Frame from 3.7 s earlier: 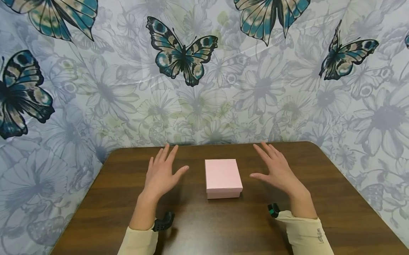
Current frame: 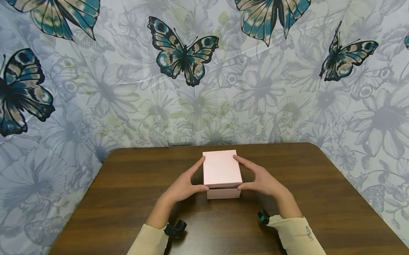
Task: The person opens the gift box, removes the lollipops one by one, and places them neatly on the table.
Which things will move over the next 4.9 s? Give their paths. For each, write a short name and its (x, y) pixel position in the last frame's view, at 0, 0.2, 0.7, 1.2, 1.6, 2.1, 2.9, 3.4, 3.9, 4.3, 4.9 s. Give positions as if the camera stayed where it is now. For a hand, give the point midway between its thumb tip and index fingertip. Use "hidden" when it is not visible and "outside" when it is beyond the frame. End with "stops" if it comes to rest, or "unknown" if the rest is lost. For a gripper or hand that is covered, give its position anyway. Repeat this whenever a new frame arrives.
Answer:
pink gift box lid: (222, 169) (222, 167) (220, 163) (218, 161) (217, 159) (216, 159) (218, 163) (214, 168) (206, 170) (193, 168) (179, 169)
left hand: (206, 173) (205, 172) (203, 168) (200, 168) (199, 164) (199, 161) (198, 160) (194, 155) (187, 154) (175, 153) (160, 156)
right hand: (236, 173) (236, 173) (236, 170) (235, 168) (233, 166) (233, 164) (237, 162) (235, 158) (229, 160) (212, 169) (196, 169)

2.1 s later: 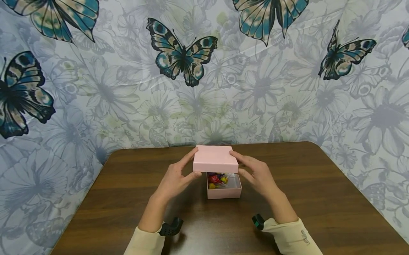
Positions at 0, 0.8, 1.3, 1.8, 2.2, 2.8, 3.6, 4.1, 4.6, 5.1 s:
pink gift box lid: (215, 159) (217, 162) (214, 168) (206, 170) (193, 168) (179, 170) (167, 175) (168, 178) stops
left hand: (199, 161) (198, 160) (194, 155) (187, 154) (174, 153) (160, 156) (150, 164) (152, 167) (153, 170) (153, 171)
right hand: (233, 163) (236, 162) (234, 158) (228, 160) (212, 169) (196, 168) (181, 172) (182, 174) (182, 176) (182, 178)

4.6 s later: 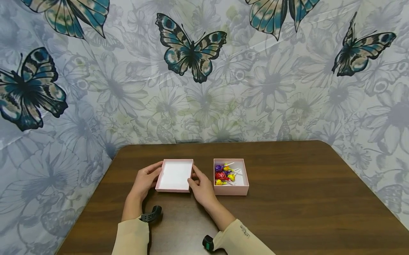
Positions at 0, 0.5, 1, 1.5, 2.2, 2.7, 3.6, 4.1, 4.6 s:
left hand: (160, 166) (161, 167) (161, 168) (159, 167) (148, 147) (152, 139) (180, 143) (197, 150) (204, 156)
right hand: (189, 172) (189, 174) (190, 176) (189, 176) (183, 170) (198, 152) (258, 136) (264, 137) (255, 142)

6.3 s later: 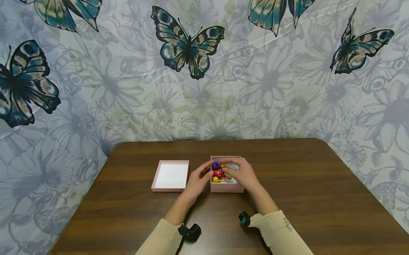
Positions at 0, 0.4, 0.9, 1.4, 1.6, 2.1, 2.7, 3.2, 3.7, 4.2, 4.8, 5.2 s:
red lollipop: (219, 173) (219, 173) (219, 173) (219, 173) (219, 173) (219, 173) (218, 173) (218, 174) (218, 173) (218, 168) (224, 158) (232, 154)
right hand: (221, 166) (219, 170) (219, 172) (219, 173) (218, 173) (218, 174) (217, 176) (217, 177) (217, 174) (218, 169) (225, 159) (233, 154)

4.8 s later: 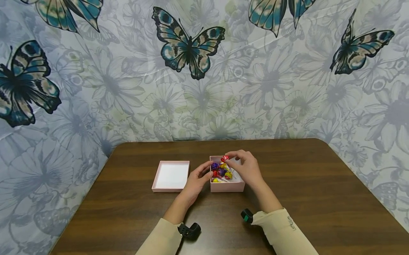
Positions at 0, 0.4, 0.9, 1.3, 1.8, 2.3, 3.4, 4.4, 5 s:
red lollipop: (225, 159) (233, 154) (249, 148) (258, 147) (262, 151) (261, 156) (258, 161) stops
right hand: (225, 159) (234, 154) (252, 147) (260, 146) (264, 150) (263, 155) (261, 159) stops

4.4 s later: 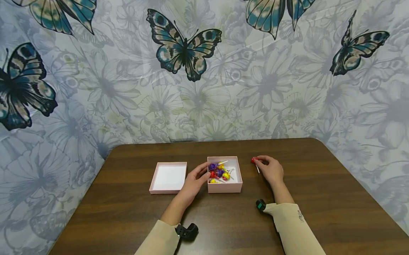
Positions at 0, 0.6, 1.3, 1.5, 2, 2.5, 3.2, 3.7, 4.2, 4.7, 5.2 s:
right hand: (257, 160) (259, 159) (265, 153) (264, 150) (255, 145) (238, 148) (221, 159) (214, 165) (212, 167) stops

